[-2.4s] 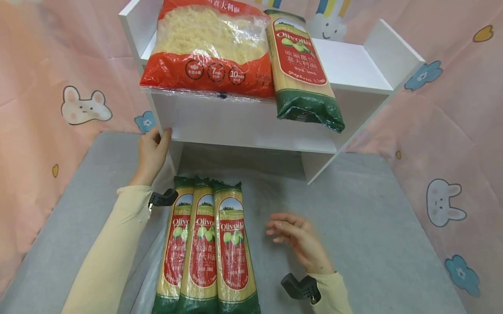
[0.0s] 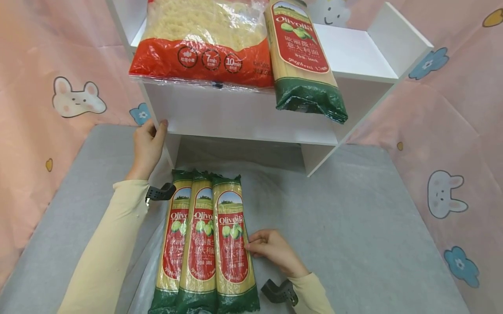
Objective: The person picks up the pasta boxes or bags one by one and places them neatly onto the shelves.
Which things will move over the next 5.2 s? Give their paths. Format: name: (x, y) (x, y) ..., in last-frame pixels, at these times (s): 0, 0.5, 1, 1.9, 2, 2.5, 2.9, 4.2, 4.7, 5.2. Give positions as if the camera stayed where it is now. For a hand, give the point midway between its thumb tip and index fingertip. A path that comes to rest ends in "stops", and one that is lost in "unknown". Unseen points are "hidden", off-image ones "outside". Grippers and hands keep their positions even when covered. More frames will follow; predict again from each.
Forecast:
green and yellow spaghetti pack: (233, 242) (232, 243) (233, 244) (229, 245) (229, 245) (228, 244) (232, 242) (247, 236) (259, 230) (278, 225)
right hand: (253, 243) (251, 246) (246, 251) (236, 248) (235, 248) (239, 242) (241, 248) (255, 243) (268, 238) (286, 232)

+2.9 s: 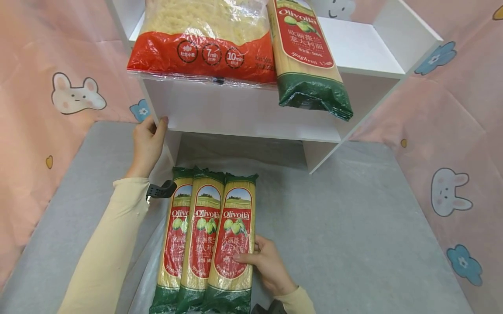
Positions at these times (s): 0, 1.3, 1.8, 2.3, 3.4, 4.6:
green and yellow spaghetti pack: (233, 240) (249, 234) (261, 228) (279, 223) (307, 226) (366, 208)
right hand: (242, 246) (257, 241) (270, 236) (287, 230) (317, 232) (380, 215)

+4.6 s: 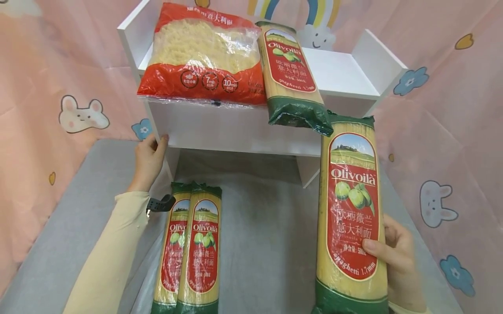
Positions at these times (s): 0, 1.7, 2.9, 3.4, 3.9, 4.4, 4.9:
green and yellow spaghetti pack: (352, 215) (357, 145) hidden hidden (348, 90) (344, 80) (340, 72)
right hand: (365, 221) (370, 149) unknown

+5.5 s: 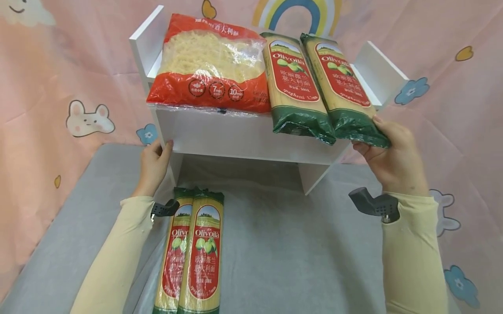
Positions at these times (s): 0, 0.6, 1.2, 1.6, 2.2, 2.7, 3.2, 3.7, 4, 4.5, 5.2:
right hand: (371, 116) (374, 146) (332, 185) (300, 208) (277, 230) (254, 251) (239, 263) (230, 267) (229, 267) (225, 268) (223, 269)

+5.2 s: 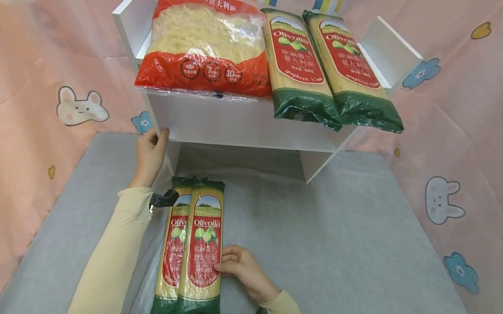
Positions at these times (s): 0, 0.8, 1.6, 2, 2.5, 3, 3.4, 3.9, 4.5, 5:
green and yellow spaghetti pack: (204, 247) (206, 248) (211, 246) (212, 247) (212, 247) (215, 244) (221, 238) (225, 235) (233, 226) (236, 220)
right hand: (223, 259) (217, 259) (220, 254) (221, 255) (221, 257) (225, 254) (232, 249) (236, 245) (244, 237) (247, 231)

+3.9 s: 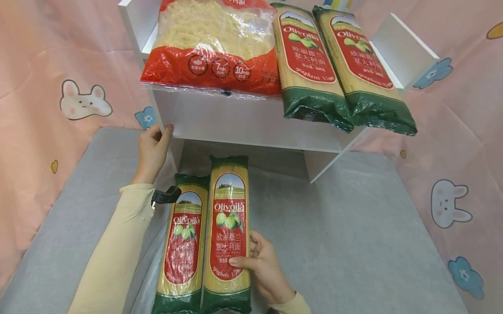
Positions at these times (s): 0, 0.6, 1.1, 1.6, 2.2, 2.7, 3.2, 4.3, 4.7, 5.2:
green and yellow spaghetti pack: (228, 234) (237, 225) (240, 219) (237, 202) (235, 188) (233, 180) (231, 164) (228, 150) (228, 135) (228, 135)
right hand: (239, 245) (248, 237) (251, 231) (250, 213) (246, 200) (246, 189) (243, 173) (240, 161) (241, 146) (242, 163)

